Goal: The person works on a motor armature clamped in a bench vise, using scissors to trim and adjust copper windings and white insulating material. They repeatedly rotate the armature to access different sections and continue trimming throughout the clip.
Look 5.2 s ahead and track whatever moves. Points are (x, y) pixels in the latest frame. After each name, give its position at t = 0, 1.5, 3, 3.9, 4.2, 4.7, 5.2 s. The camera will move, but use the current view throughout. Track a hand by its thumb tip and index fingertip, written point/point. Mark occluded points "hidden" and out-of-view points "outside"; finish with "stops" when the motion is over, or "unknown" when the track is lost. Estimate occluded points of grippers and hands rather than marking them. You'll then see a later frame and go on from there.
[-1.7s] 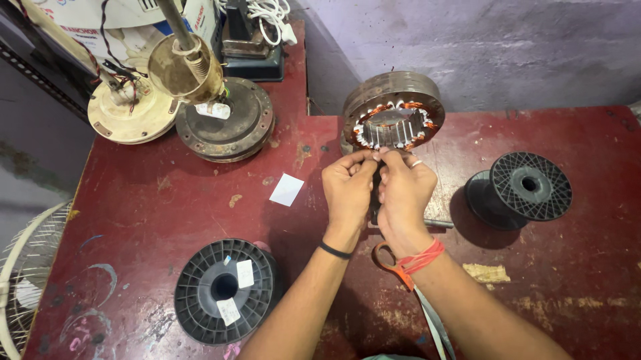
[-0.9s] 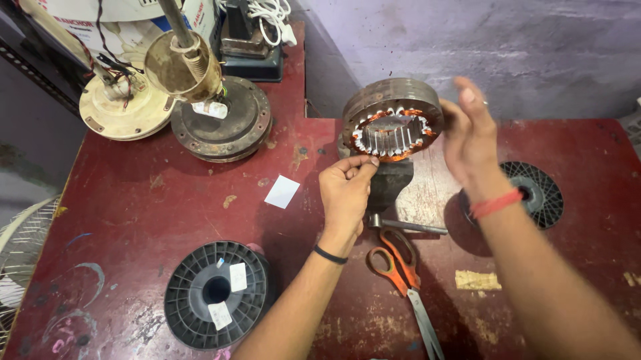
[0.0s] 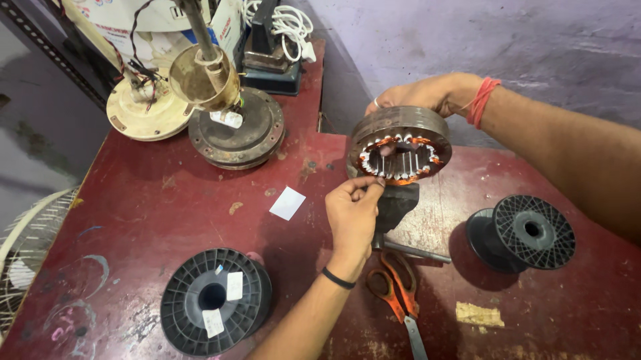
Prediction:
small copper wire coil: (386, 170) (391, 176) (386, 175) (382, 171) (384, 171) (371, 219) (405, 255)
left hand: (381, 182)/(380, 181) (385, 187)/(385, 188) (383, 188)/(381, 189) (397, 185)/(376, 174) (394, 179)/(388, 174) (362, 236)/(362, 233) (403, 264)/(404, 258)
right hand: (386, 152)/(371, 137) (394, 162)/(375, 152) (380, 105)/(370, 123) (392, 151)/(375, 142) (396, 159)/(380, 150) (489, 156)/(492, 161) (421, 256)/(411, 240)

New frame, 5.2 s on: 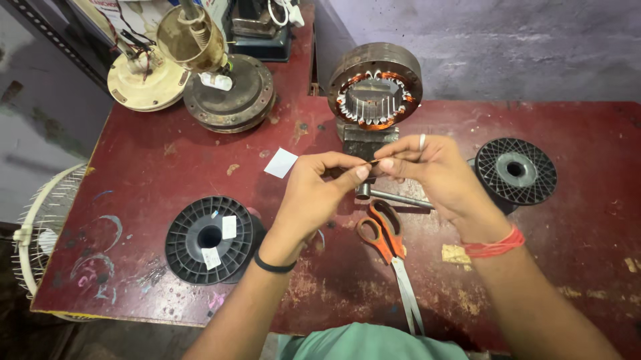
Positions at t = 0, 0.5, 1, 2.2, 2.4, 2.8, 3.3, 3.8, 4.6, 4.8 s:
small copper wire coil: (370, 164) (368, 171) (368, 182) (359, 170) (365, 165) (367, 174) (369, 178) (335, 138) (352, 97) (350, 95)
left hand: (366, 169)/(368, 166) (349, 175)/(353, 183) (349, 170)/(347, 190) (345, 153)/(344, 180) (343, 152)/(343, 176) (348, 165)/(340, 185) (353, 169)/(355, 195) (324, 140)/(329, 156) (331, 102)/(345, 108) (331, 102)/(344, 107)
right hand: (385, 165)/(377, 153) (391, 163)/(381, 159) (393, 164)/(378, 166) (383, 168)/(374, 172) (400, 156)/(392, 174) (398, 164)/(392, 178) (401, 164)/(392, 174) (438, 89)/(422, 92) (376, 77)/(362, 78) (382, 93)/(361, 86)

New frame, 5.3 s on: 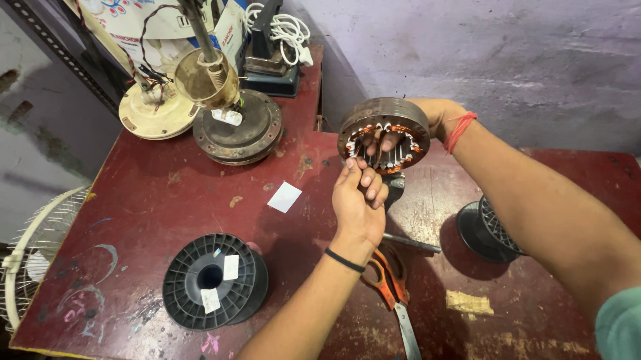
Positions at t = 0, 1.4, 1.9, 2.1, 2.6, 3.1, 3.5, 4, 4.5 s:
small copper wire coil: (366, 151) (329, 198) (374, 199) (374, 197) (373, 199) (369, 211) (376, 216) (377, 202) (373, 203)
left hand: (349, 159)/(363, 165) (320, 198)/(327, 215) (357, 194)/(361, 218) (350, 197)/(359, 214) (371, 205)/(374, 203) (374, 222)/(364, 191) (366, 216)/(373, 205) (376, 217)/(377, 189) (364, 194)/(366, 190)
right hand: (388, 148)/(371, 142) (480, 98)/(476, 92) (391, 207)/(384, 197) (401, 196)/(392, 196) (400, 184)/(382, 189) (383, 211)/(378, 203) (389, 220)/(382, 219) (402, 201)/(390, 202) (390, 205)/(380, 206)

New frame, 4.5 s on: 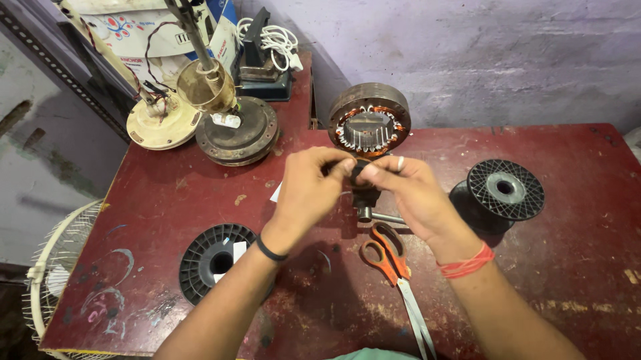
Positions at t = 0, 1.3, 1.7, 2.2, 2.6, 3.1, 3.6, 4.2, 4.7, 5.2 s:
small copper wire coil: (358, 172) (366, 175) (358, 178) (355, 186) (358, 184) (355, 179) (353, 184) (348, 173) (352, 182) (357, 163)
left hand: (348, 164)/(350, 161) (340, 169)/(356, 181) (334, 161)/(333, 182) (338, 164)/(341, 182) (341, 163)/(342, 180) (347, 159)/(346, 176) (348, 158)/(341, 149) (340, 165)/(342, 160) (340, 173)/(338, 165) (343, 163)/(340, 163)
right hand: (373, 173)/(365, 176) (389, 168)/(385, 184) (380, 172)/(373, 188) (382, 182)/(376, 191) (387, 179)/(383, 189) (371, 186)/(362, 184) (370, 183)/(362, 184) (351, 172)/(356, 154) (362, 183)/(365, 178) (361, 184)/(371, 164)

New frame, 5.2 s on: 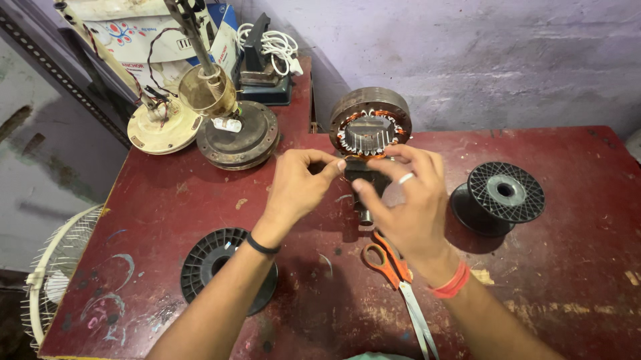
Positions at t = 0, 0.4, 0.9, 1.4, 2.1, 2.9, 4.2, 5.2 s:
small copper wire coil: (356, 163) (348, 168) (346, 164) (352, 172) (356, 159) (349, 140) (350, 144) (350, 147)
left hand: (341, 163)/(338, 163) (344, 158)/(345, 168) (333, 161)/(329, 172) (341, 165)/(334, 171) (309, 124)/(316, 119) (325, 81)/(349, 120) (319, 116)/(342, 125) (350, 151)/(345, 122)
right hand: (360, 184)/(369, 164) (348, 184)/(351, 169) (352, 196)/(358, 174) (360, 180)/(361, 172) (371, 158)/(364, 163) (358, 145)/(354, 151) (356, 150)/(355, 158) (397, 148)/(420, 123)

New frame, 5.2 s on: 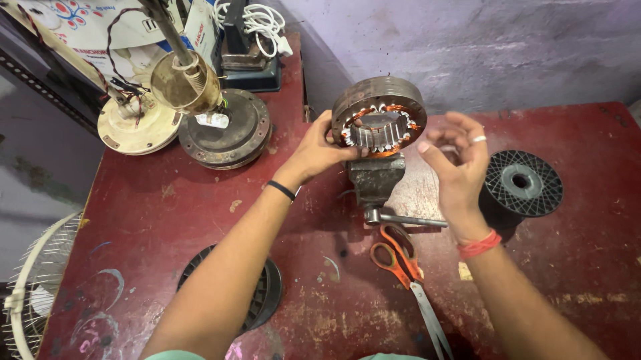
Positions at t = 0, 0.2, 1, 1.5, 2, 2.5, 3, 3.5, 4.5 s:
right hand: (418, 150)/(445, 120) (389, 159)/(430, 88) (369, 155)/(372, 126) (370, 151)/(373, 124) (375, 154)/(372, 122) (381, 157)/(376, 125) (381, 176)/(378, 156) (378, 179)/(367, 157) (375, 172)/(373, 146)

